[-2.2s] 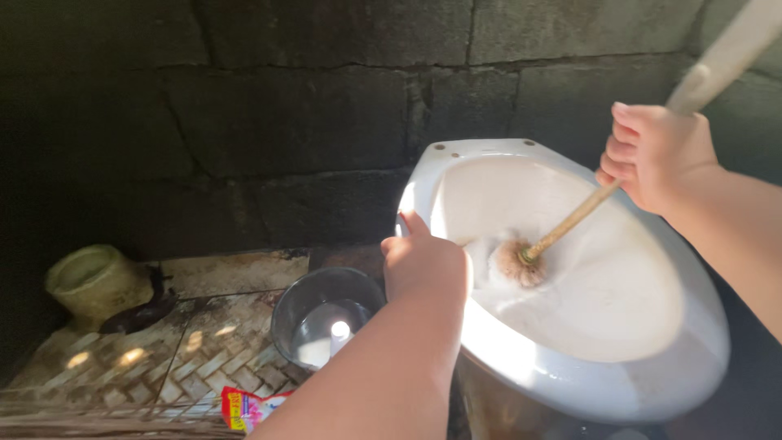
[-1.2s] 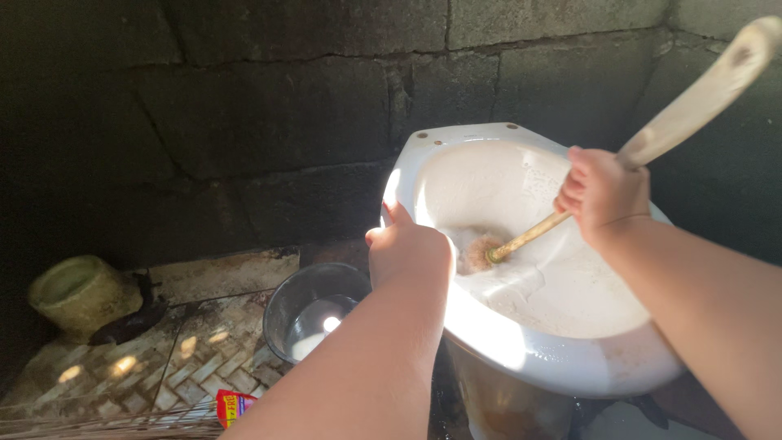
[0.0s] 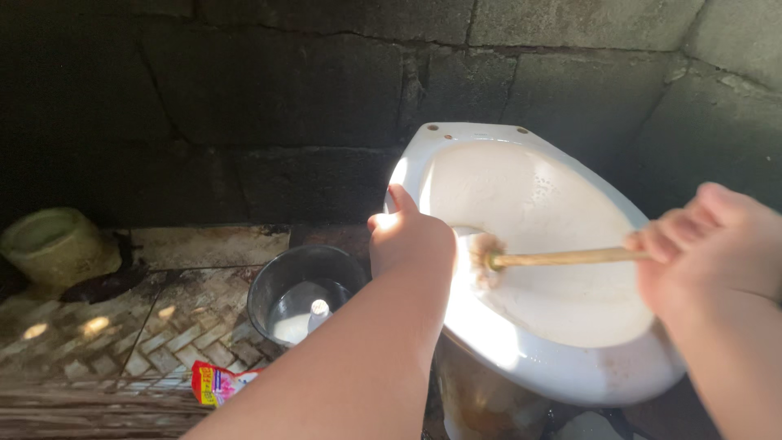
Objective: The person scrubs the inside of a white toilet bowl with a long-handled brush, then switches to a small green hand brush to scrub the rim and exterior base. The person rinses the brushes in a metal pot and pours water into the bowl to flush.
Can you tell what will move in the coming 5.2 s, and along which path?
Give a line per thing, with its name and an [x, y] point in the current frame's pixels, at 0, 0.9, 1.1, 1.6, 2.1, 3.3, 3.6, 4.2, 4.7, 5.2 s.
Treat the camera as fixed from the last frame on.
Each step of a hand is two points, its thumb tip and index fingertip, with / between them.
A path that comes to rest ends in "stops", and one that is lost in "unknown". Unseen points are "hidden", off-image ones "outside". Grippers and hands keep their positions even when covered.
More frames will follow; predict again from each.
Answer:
long-handled toilet brush: [626, 254] [580, 232] [581, 234] [585, 194] [579, 215] [668, 235] [725, 251] [705, 252] [658, 238] [733, 274]
left hand: [424, 264]/[421, 229] [441, 265]/[435, 220] [440, 261]/[433, 215] [452, 247]/[440, 198] [439, 248]/[434, 206] [438, 244]/[434, 211] [457, 246]/[452, 216] [469, 248]/[463, 221] [457, 242]/[453, 223] [456, 265]/[440, 213]
right hand: [697, 191]/[712, 232] [674, 181]/[637, 214] [691, 182]/[646, 224] [593, 107]/[615, 152] [572, 151]/[602, 183] [748, 140]/outside outside [760, 177]/[777, 219] [664, 176]/[669, 197] outside

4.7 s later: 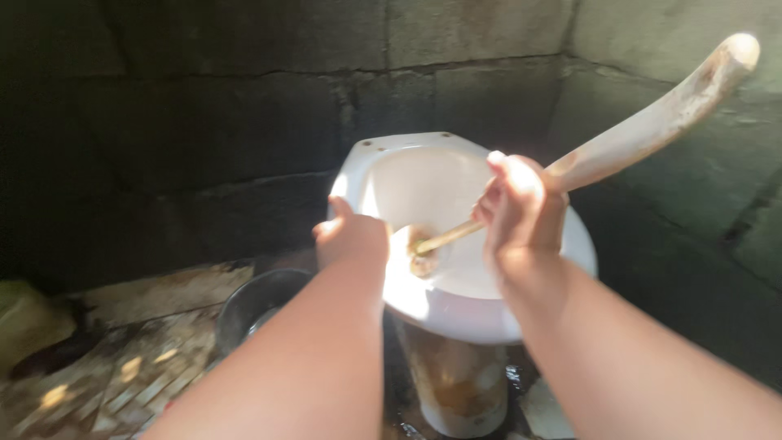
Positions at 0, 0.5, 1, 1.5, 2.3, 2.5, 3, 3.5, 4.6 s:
long-handled toilet brush: [507, 213] [561, 232] [559, 212] [584, 186] [563, 182] [552, 191] [467, 176] [492, 161] [539, 208]
left hand: [371, 242]/[367, 227] [373, 263]/[354, 219] [363, 226]/[313, 227] [386, 270]/[358, 244] [391, 227]/[344, 237] [387, 228]/[338, 236] [381, 245]/[328, 246] [398, 259]/[379, 239] [412, 253]/[386, 237]
right hand: [502, 164]/[508, 180] [595, 177]/[612, 218] [578, 147]/[605, 181] [582, 122]/[619, 147] [570, 117]/[603, 137] [577, 120]/[596, 156] [491, 98]/[488, 137] [514, 88]/[510, 122] [570, 138]/[586, 171]

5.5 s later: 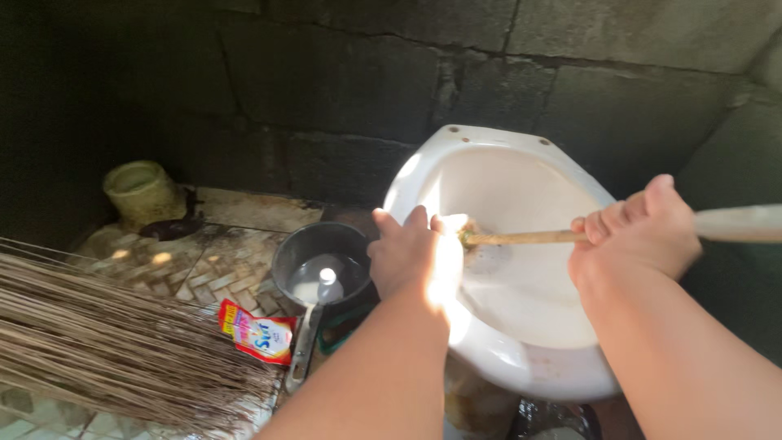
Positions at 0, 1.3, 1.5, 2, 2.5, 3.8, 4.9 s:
long-handled toilet brush: [584, 236] [715, 203] [676, 217] [600, 269] [642, 251] [274, 309] [287, 253]
left hand: [432, 221]/[418, 219] [383, 235]/[371, 200] [384, 255]/[372, 222] [377, 223]/[341, 193] [384, 225]/[355, 203] [235, 255]/[242, 256] [304, 304]/[303, 309]
right hand: [669, 181]/[646, 227] outside outside [696, 158]/[693, 225] outside [308, 226]/[311, 254] [292, 234]/[308, 232]

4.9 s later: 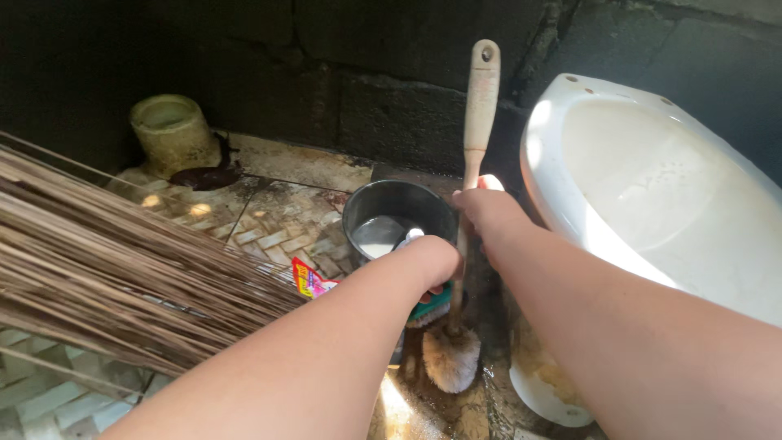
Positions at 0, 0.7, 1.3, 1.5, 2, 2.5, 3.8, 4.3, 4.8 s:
long-handled toilet brush: [468, 214] [498, 305] stops
small green hand brush: [428, 306] [428, 306] [439, 276] [470, 246] [626, 97] outside [599, 250] [581, 230] [604, 207]
left hand: [458, 278]/[450, 283] [441, 324]/[444, 322] [455, 318]/[439, 305] [466, 285]/[457, 283] [605, 61]/[597, 67] [609, 208]/[607, 155] [560, 148]/[550, 123] [553, 132]/[538, 133] [571, 129]/[561, 119]
right hand: [456, 196]/[464, 196] [560, 198]/[545, 176] [550, 203]/[573, 154] [563, 193]/[578, 154] [703, 148]/[663, 161] outside [582, 226]/[577, 214] [581, 214]/[577, 213] [613, 179]/[601, 187]

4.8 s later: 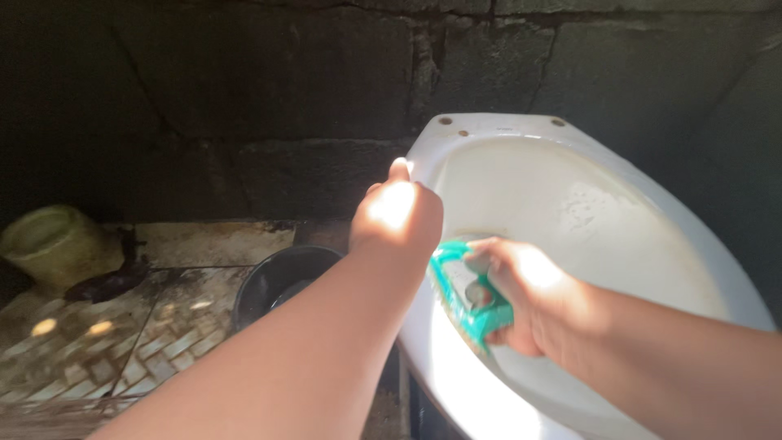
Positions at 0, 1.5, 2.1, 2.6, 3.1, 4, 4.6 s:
small green hand brush: [468, 297] [506, 228] [678, 338] [624, 344] [572, 337] [666, 312] [685, 298]
left hand: [423, 199]/[417, 184] [391, 192]/[380, 178] [423, 173]/[401, 174] [619, 281]/[615, 283] [598, 300]/[584, 307] [671, 285]/[647, 277] [698, 270]/[699, 275]
right hand: [484, 247]/[474, 258] [484, 170]/[481, 184] [602, 248]/[598, 251] [678, 191]/[577, 271] [705, 229]/[694, 222] outside/[745, 240] outside/[751, 246]

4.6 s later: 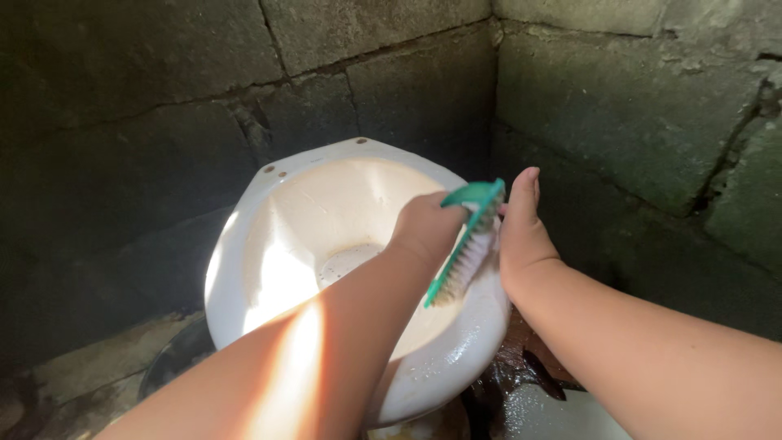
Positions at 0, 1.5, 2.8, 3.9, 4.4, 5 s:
small green hand brush: [467, 242] [426, 178] [342, 171] [402, 176] [393, 138] [408, 149]
left hand: [463, 220]/[473, 222] [402, 143]/[420, 185] [320, 155]/[341, 181] [392, 149]/[403, 186] [392, 116]/[377, 156] [404, 124]/[382, 161]
right hand: [539, 171]/[517, 187] [485, 162]/[505, 163] [452, 202]/[473, 182] [449, 211]/[461, 194] [459, 218]/[466, 195] [451, 226]/[459, 220]

